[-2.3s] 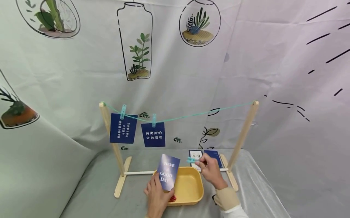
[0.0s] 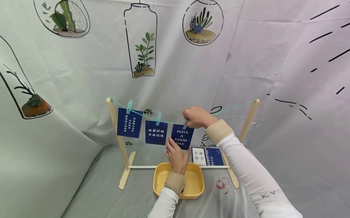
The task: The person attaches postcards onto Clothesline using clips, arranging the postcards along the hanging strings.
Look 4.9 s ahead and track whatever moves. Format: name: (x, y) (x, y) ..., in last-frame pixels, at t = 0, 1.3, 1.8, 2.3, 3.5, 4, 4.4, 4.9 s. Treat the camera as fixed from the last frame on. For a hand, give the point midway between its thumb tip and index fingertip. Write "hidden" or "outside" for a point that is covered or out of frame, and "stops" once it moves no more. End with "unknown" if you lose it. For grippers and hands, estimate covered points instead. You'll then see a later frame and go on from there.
blue "HAVE A GOOD DAY" postcard: (182, 137) (185, 127) stops
teal clothespin: (185, 127) (184, 118) stops
red clothespin: (173, 187) (173, 187) (173, 187) (175, 185) (174, 177) (173, 178) (173, 179) (169, 176)
left hand: (177, 143) (155, 174) (165, 178) (171, 190) (170, 182) (169, 183) (170, 182) (167, 178)
right hand: (185, 124) (198, 175) (199, 178) (199, 179) (198, 173) (193, 163) (193, 163) (197, 161)

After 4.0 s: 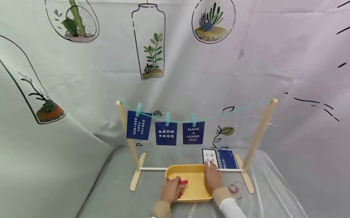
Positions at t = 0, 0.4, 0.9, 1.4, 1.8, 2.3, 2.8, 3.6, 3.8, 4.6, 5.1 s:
white postcard with blue border: (210, 157) (210, 157) (210, 157) (210, 156) (209, 156) (212, 149) (219, 144) (221, 137) (220, 136) (219, 134) (215, 132)
red clothespin: (183, 182) (183, 184) (179, 180) (180, 177) (179, 179) (180, 166) (194, 125) (213, 119) (214, 122) (214, 120) (212, 119)
left hand: (179, 187) (180, 186) (177, 181) (177, 178) (177, 181) (178, 167) (190, 123) (210, 113) (211, 114) (214, 113) (197, 133)
right hand: (205, 167) (205, 167) (208, 165) (211, 163) (209, 166) (214, 160) (218, 157) (219, 150) (219, 149) (217, 147) (213, 161)

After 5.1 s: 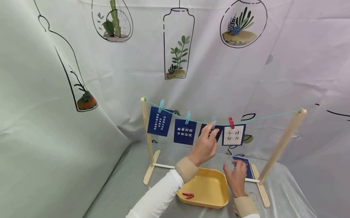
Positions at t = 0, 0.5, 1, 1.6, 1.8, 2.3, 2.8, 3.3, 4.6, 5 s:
red clothespin: (188, 196) (190, 196) (192, 195) (197, 181) (197, 177) (198, 159) (198, 155) (202, 154) (248, 118) (249, 121)
blue postcard with Chinese text: (244, 167) (244, 167) (244, 167) (244, 167) (244, 167) (239, 165) (238, 167) (239, 165) (256, 139) (257, 139)
left hand: (215, 136) (194, 191) (188, 195) (193, 187) (195, 182) (195, 163) (194, 158) (199, 157) (245, 113) (247, 116)
right hand: (228, 166) (196, 203) (198, 199) (202, 198) (202, 197) (239, 177) (242, 179) (240, 179) (260, 158) (260, 158)

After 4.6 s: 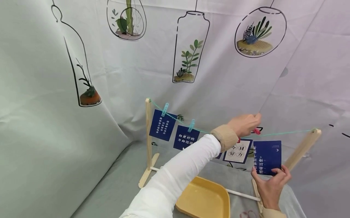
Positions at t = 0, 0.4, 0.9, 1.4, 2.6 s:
red clothespin: (257, 131) (258, 134) (257, 138) (257, 141) (260, 136)
blue postcard with Chinese text: (267, 157) (267, 157) (265, 156) (265, 156) (249, 149)
left hand: (253, 126) (256, 129) (258, 133) (259, 136) (224, 162)

